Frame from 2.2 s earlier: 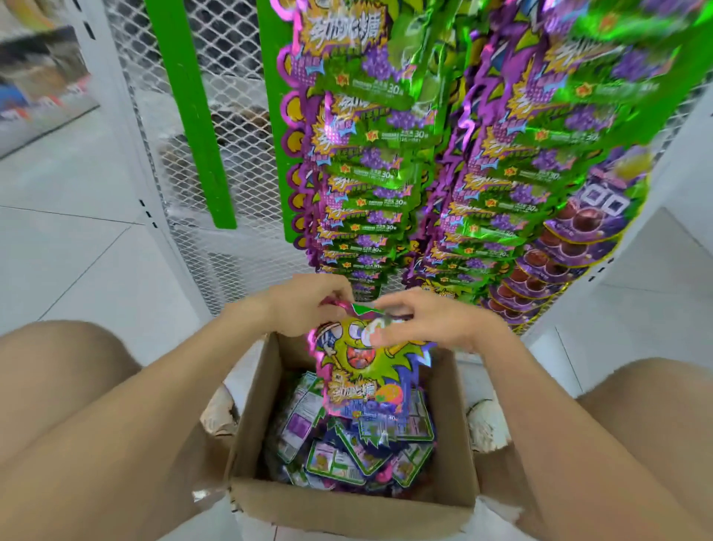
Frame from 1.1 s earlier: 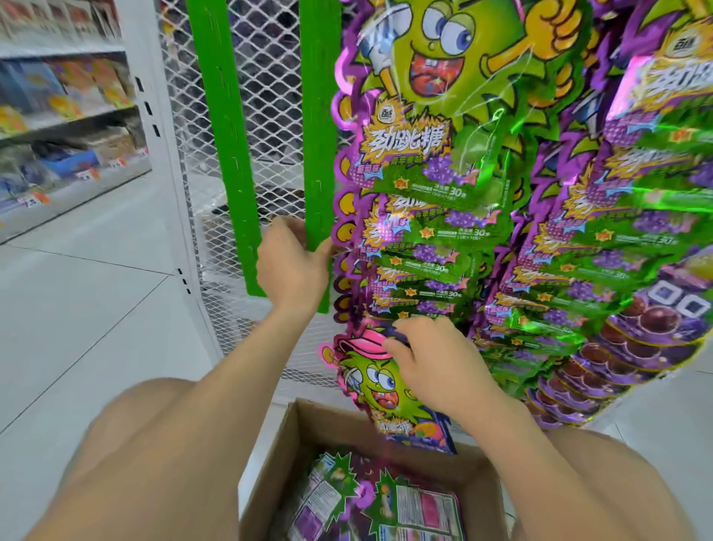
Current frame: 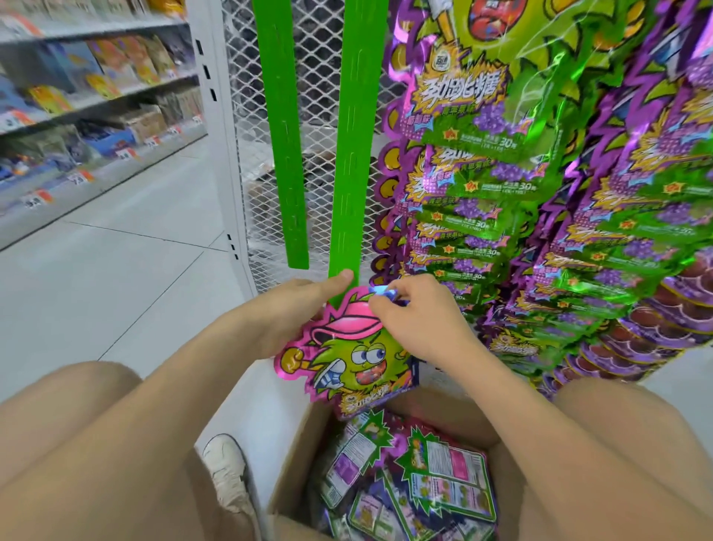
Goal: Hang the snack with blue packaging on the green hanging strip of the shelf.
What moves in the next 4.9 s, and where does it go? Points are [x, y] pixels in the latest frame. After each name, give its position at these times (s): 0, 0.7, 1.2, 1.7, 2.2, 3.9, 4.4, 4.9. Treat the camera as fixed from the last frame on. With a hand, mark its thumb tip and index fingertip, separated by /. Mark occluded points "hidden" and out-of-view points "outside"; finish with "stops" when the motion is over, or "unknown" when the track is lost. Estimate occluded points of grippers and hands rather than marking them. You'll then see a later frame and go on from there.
blue and pink monster candy packet: [356, 357] [376, 400] [389, 376] [385, 367] [382, 366] [334, 282] [334, 282] hidden
blue and pink monster candy packet: [449, 475] [449, 475] [449, 475] [449, 475] [449, 475] [390, 490] [382, 360] [364, 299]
green plastic hanging strip: [356, 139] [365, 161] [372, 152] [391, 156] [374, 158] [338, 209] [338, 209] [363, 111]
left hand: [355, 266]/[338, 288] [354, 307]/[352, 325] [364, 303]/[358, 313] [379, 298]/[367, 326] [377, 303]/[368, 330] outside [326, 302]/[330, 294] [348, 210]/[337, 226]
right hand: [374, 295]/[397, 317] [373, 333]/[399, 352] [392, 327]/[404, 339] [396, 310]/[411, 332] [395, 319]/[419, 342] [403, 456]/[407, 450] [387, 317]/[393, 320] [370, 256]/[376, 272]

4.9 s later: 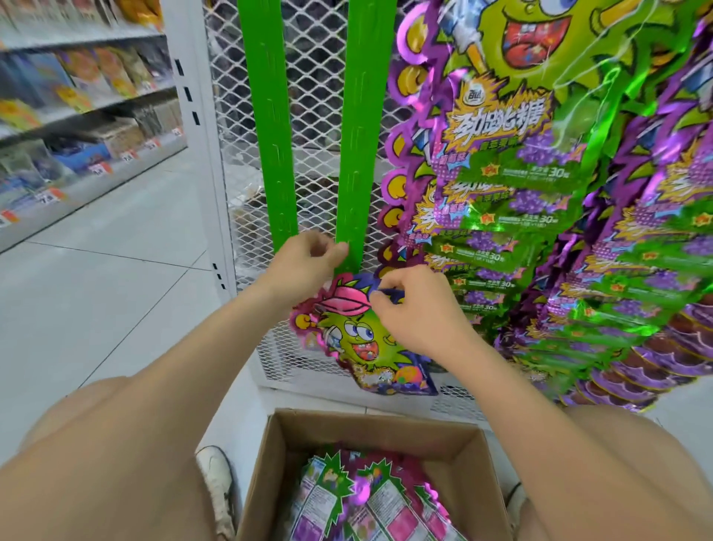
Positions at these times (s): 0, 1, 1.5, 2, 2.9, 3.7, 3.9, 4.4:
blue and pink monster candy packet: [365, 335] [359, 374] [356, 314] stops
green and purple monster candy packet: [320, 500] [320, 500] [320, 500] [301, 511] [374, 423] outside outside outside
green plastic hanging strip: [360, 134] [367, 169] [370, 106] stops
left hand: [347, 241]/[335, 257] [354, 285]/[329, 320] [342, 428]/[341, 423] [311, 436]/[303, 438] [374, 383]/[376, 380] outside outside outside
right hand: [373, 291]/[380, 309] [369, 318]/[394, 349] [394, 439]/[407, 434] [333, 480]/[336, 495] [393, 383]/[397, 366] outside outside outside

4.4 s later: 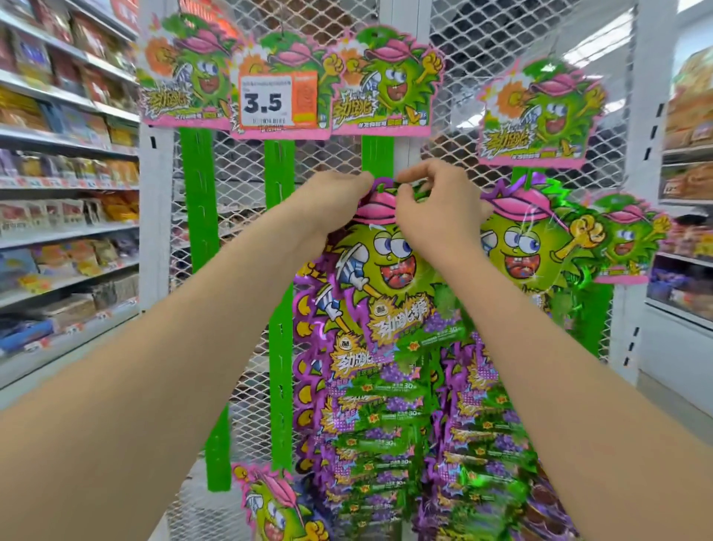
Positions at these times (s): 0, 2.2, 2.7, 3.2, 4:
green and purple monster candy packet: [399, 268] hidden hidden [364, 300] [364, 300]
blue and pink monster candy packet: hidden outside outside [302, 505] outside
green plastic hanging strip: [281, 329] [281, 329] [281, 329] [292, 319] [281, 336]
right hand: [406, 183]/[400, 178] outside outside [315, 468]/[314, 457] [295, 483]/[291, 484]

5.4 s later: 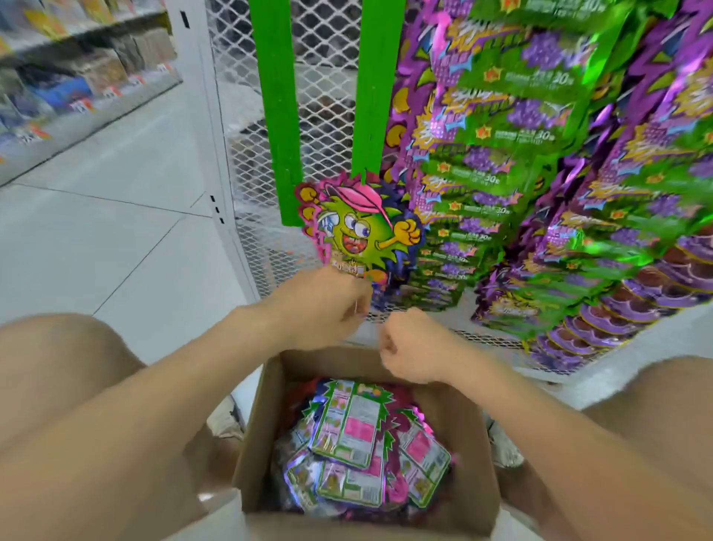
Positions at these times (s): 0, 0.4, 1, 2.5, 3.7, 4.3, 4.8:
blue and pink monster candy packet: [350, 423] [343, 423] [350, 378] [408, 260] [359, 250] [359, 198] [359, 198]
blue and pink monster candy packet: [352, 482] [352, 482] [352, 482] [352, 482] [352, 482] [352, 482] [351, 442]
green plastic hanging strip: [377, 84] [377, 84] [377, 84] outside outside [359, 136] [359, 136]
right hand: [389, 349]/[392, 359] [363, 446]/[365, 421] [374, 388]/[372, 389] [426, 200]/[432, 203] [379, 181]/[397, 212] [405, 366]/[410, 378] [384, 486]/[354, 428]

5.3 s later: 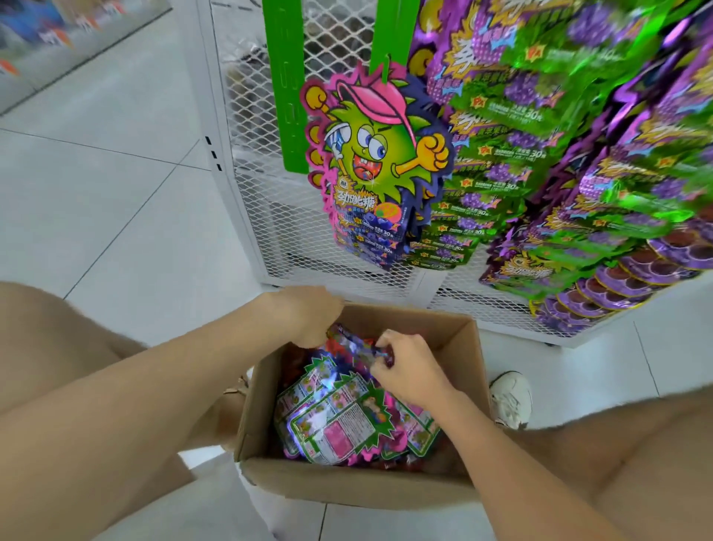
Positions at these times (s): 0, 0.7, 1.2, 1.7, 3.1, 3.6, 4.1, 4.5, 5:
blue and pink monster candy packet: [359, 346] [340, 281] [388, 182] [430, 122] [379, 123] stops
blue and pink monster candy packet: [413, 422] [413, 422] [413, 422] [413, 422] [413, 422] [403, 394] [407, 359] [370, 303] [356, 268]
green plastic hanging strip: [394, 31] [394, 31] [394, 31] outside outside stops
left hand: [319, 329]/[324, 312] [348, 271]/[346, 244] [385, 139]/[360, 148] [375, 29]/outside [354, 200]/[367, 187] unknown
right hand: [378, 359]/[378, 356] [402, 289]/[419, 233] [409, 188]/[424, 168] [464, 25]/outside [406, 257]/[399, 262] [400, 419]/[416, 376] [406, 357]/[412, 351] [358, 348]/[362, 319] [401, 222]/[393, 225]

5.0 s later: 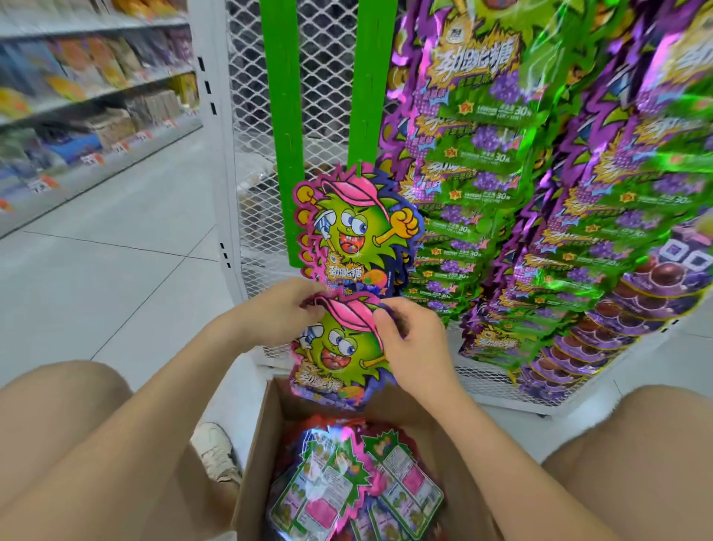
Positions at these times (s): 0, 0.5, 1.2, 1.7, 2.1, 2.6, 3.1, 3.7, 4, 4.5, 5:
blue and pink monster candy packet: [341, 349] [389, 233] [373, 229] [362, 228] [358, 215] [358, 215] [358, 215] [358, 215] [358, 215] hidden hidden
blue and pink monster candy packet: [404, 480] [404, 480] [404, 480] [404, 480] [404, 480] [397, 468] [336, 463] [345, 372] [394, 230] [403, 102] [369, 153]
green plastic hanging strip: [370, 78] outside outside outside [377, 42] [377, 42] [377, 42] [377, 42] [377, 42] outside outside
left hand: [322, 306]/[329, 310] [349, 120]/[358, 111] [361, 95]/[361, 134] [355, 158]/[357, 152] [324, 219]/[326, 158] [335, 406]/[334, 412] [343, 383]/[313, 399] [341, 337]/[335, 336] [355, 154]/[363, 115] [359, 46]/[352, 96] [353, 85]/[352, 112]
right hand: [377, 310]/[371, 312] [401, 167]/[402, 141] [377, 132]/[373, 133] [384, 144]/[386, 140] [371, 266]/[359, 264] [365, 467]/[375, 462] [325, 417]/[326, 413] [366, 325]/[362, 328] [408, 191]/[398, 178] [399, 49]/[397, 37] [387, 93]/[390, 93]

